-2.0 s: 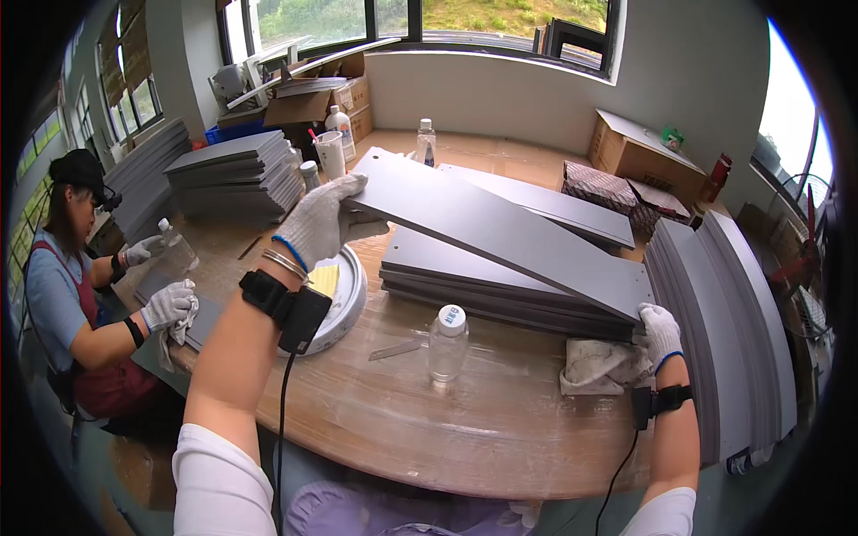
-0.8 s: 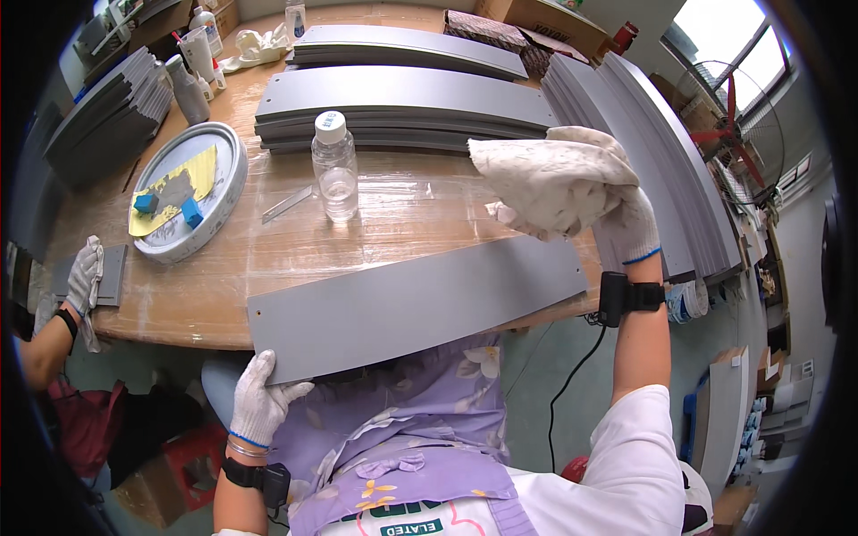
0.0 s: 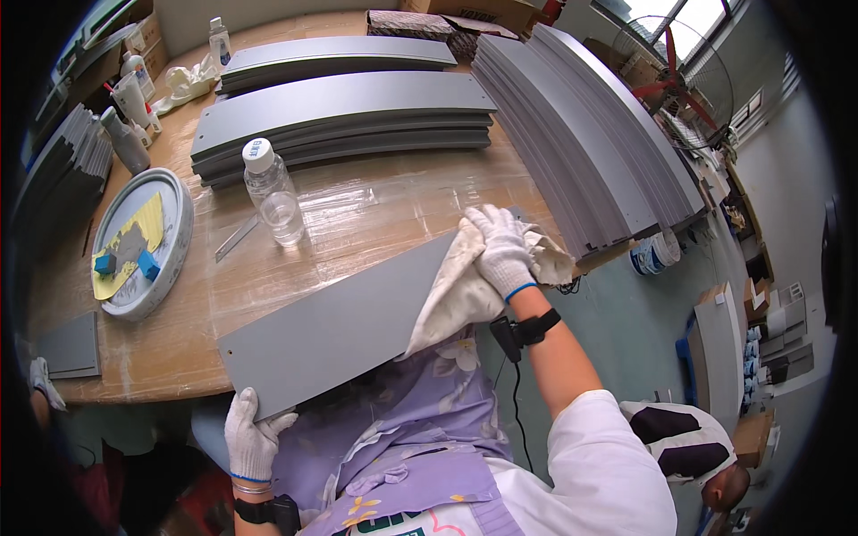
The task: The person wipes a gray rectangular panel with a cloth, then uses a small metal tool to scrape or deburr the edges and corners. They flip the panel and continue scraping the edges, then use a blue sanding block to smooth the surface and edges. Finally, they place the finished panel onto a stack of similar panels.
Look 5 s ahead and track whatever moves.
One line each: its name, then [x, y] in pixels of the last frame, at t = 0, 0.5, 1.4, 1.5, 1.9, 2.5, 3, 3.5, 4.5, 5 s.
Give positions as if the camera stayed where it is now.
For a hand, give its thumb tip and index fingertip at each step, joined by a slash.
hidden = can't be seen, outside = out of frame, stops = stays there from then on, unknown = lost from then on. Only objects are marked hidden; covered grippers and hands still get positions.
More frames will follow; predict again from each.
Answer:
long gray rectangular panel: [375, 315] [398, 302] [407, 296] [406, 298] [405, 297] stops
stained white cloth: [466, 279] [484, 291] [512, 258] [504, 268] [502, 271] [511, 272] [523, 262] [527, 264] [524, 257] [528, 263]
right hand: [476, 235]/[469, 211] [407, 338]/[388, 299] [513, 264]/[515, 233] [506, 272]/[505, 242] [505, 273]/[505, 245] [518, 271]/[510, 252] [524, 260]/[516, 243] [529, 265]/[516, 245] [526, 259]/[515, 242] [530, 265]/[517, 246]

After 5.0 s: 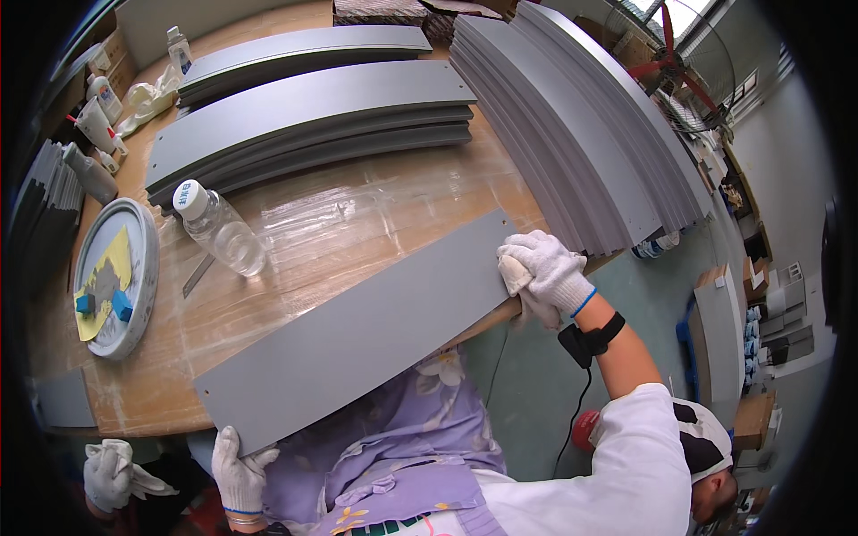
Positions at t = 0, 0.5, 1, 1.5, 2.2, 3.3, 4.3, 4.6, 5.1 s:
long gray rectangular panel: [370, 326] [365, 330] [352, 337] [296, 372] [286, 382] [272, 386] [272, 386] [281, 373] [276, 376]
stained white cloth: [516, 275] [519, 273] [489, 323] [395, 334] [414, 265] [413, 216] stops
small metal scraper blade: [198, 273] [198, 273] [198, 273] [198, 273] [198, 273] [163, 300] [222, 381] [226, 390] [221, 380]
left hand: [224, 426]/[237, 418] [225, 426]/[238, 418] [226, 425]/[240, 416] [203, 447]/[243, 426] [213, 435]/[242, 417] [202, 457]/[216, 434] [240, 455]/[235, 433] [256, 444]/[264, 423] [254, 445]/[264, 427]
right hand: [519, 274]/[503, 253] [523, 273]/[505, 253] [477, 299]/[463, 285] [347, 325]/[360, 263] [360, 247]/[340, 202] [182, 304]/[173, 300] [255, 387]/[227, 374] [266, 393]/[227, 386] [263, 389]/[223, 380]

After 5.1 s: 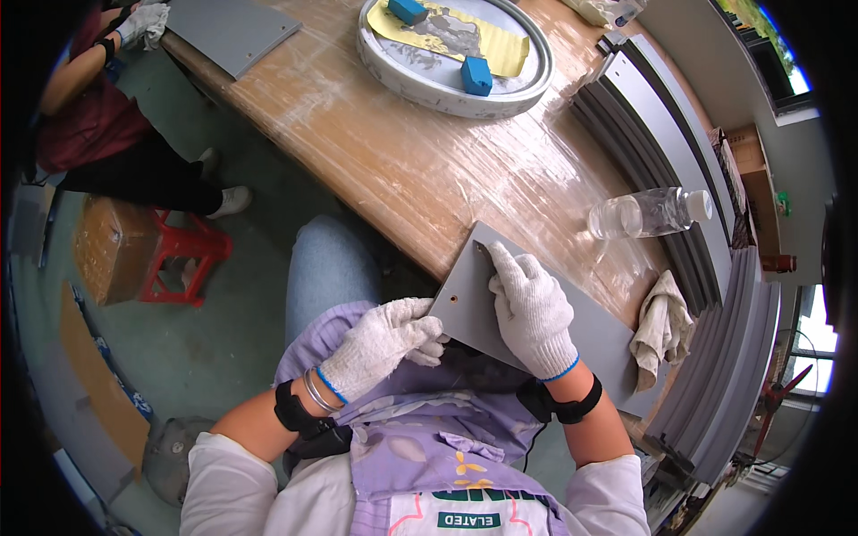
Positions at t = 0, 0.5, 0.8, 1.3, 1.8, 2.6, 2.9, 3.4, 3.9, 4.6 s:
long gray rectangular panel: [570, 326] [559, 322] [557, 323] [554, 319] [561, 318] [578, 329] [574, 328] [587, 343] [549, 324] [616, 367]
small metal scraper blade: [487, 251] [449, 306] [452, 299] [448, 304] [470, 292] [498, 258] [495, 283] [415, 321] [626, 411] [632, 414]
left hand: [435, 323]/[447, 314] [428, 324]/[445, 316] [425, 327]/[445, 315] [420, 332]/[442, 311] [421, 334]/[442, 310] [409, 332]/[432, 311] [405, 331]/[429, 309] [386, 274]/[414, 281] [361, 224]/[356, 208] [528, 370]/[591, 333]
right hand: [503, 299]/[485, 252] [486, 332]/[463, 288] [490, 336]/[465, 293] [479, 346]/[454, 303] [490, 325]/[474, 283] [502, 303]/[484, 265] [498, 332]/[481, 291] [443, 347]/[430, 319] [605, 422]/[618, 412] [605, 432]/[626, 413]

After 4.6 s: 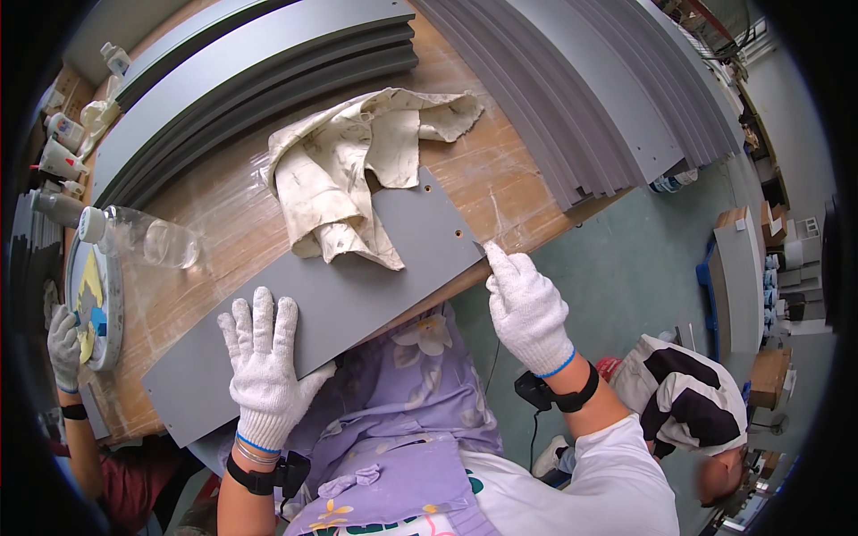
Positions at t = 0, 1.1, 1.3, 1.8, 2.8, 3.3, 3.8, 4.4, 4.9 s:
small metal scraper blade: [481, 249] [468, 260] [463, 265] [460, 265] [455, 212] [461, 213] [457, 213] [458, 219] [465, 229]
right hand: [492, 294]/[482, 251] [486, 300]/[474, 257] [487, 298]/[477, 254] [499, 292]/[473, 250] [491, 236]/[461, 207] [495, 238]/[466, 205] [494, 238]/[466, 205] [494, 240]/[469, 207] [506, 248]/[472, 221]

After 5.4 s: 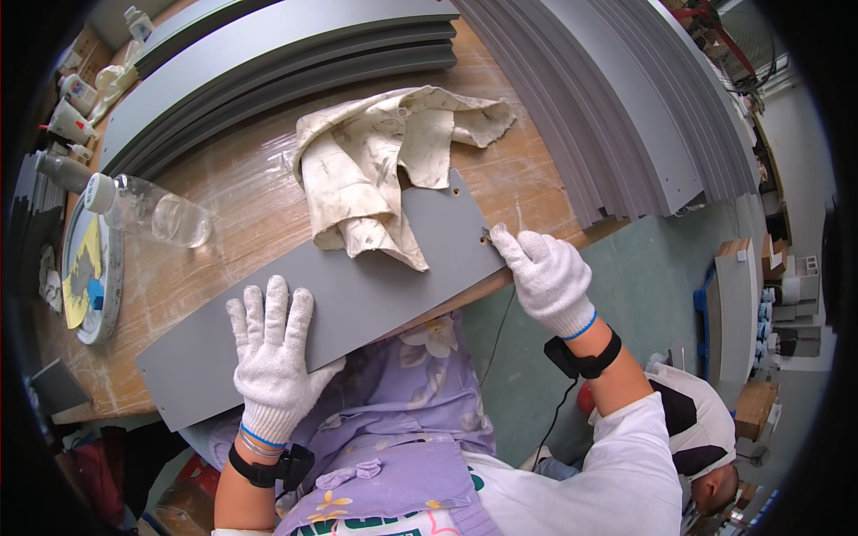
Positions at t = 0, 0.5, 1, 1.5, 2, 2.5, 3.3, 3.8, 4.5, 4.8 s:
long gray rectangular panel: hidden [328, 294] [330, 295] [318, 296] [312, 303] [296, 309] [270, 316] [261, 329] [319, 279] [346, 267]
stained white cloth: [377, 166] [377, 166] [377, 166] [377, 166] [374, 167] [489, 117] [262, 446] [200, 327] [227, 373] [171, 446]
small metal scraper blade: [489, 236] [504, 215] [500, 217] [527, 169] [520, 174] [513, 179] stops
right hand: [522, 261]/[499, 227] [506, 222]/[490, 223] [513, 207]/[498, 206] [523, 156]/[515, 159] [391, 110]/[434, 75] [547, 105]/[530, 85] [230, 462]/[210, 429] [190, 389]/[156, 351] [224, 488]/[166, 423] [175, 503]/[131, 488]

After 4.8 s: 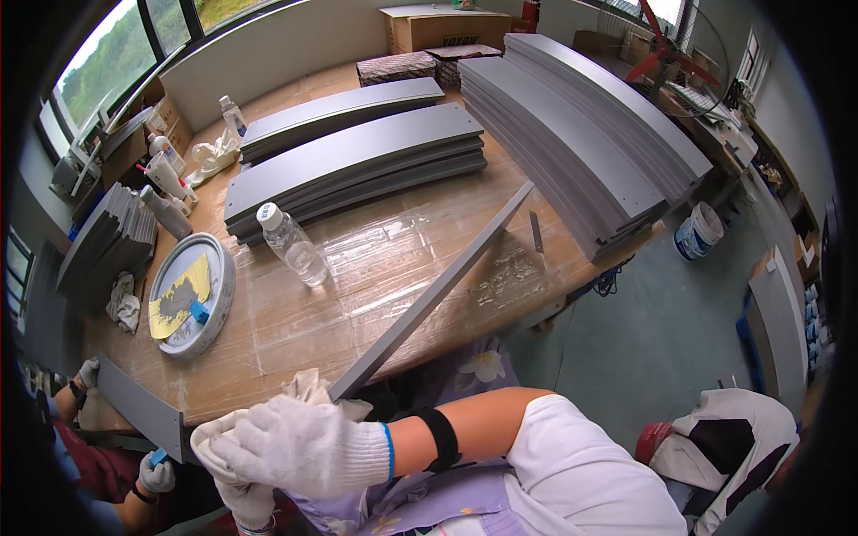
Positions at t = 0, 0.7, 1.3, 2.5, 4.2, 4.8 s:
long gray rectangular panel: [429, 297] [384, 359] [359, 338] [386, 346] [314, 369] [317, 377]
stained white cloth: [261, 426] [481, 234] [343, 386] [387, 273] stops
small metal scraper blade: [536, 232] hidden hidden hidden [308, 439] [307, 451]
left hand: [253, 471]/[236, 445] [250, 419]/[274, 406] [259, 431]/[282, 410] [273, 432]/[291, 416] [308, 447]/[315, 418] [308, 447]/[308, 418]
right hand: [266, 446]/[227, 419] [473, 230]/[479, 198] [341, 405]/[316, 375] [497, 209]/[510, 204] [322, 428]/[290, 433] [319, 431]/[289, 433]

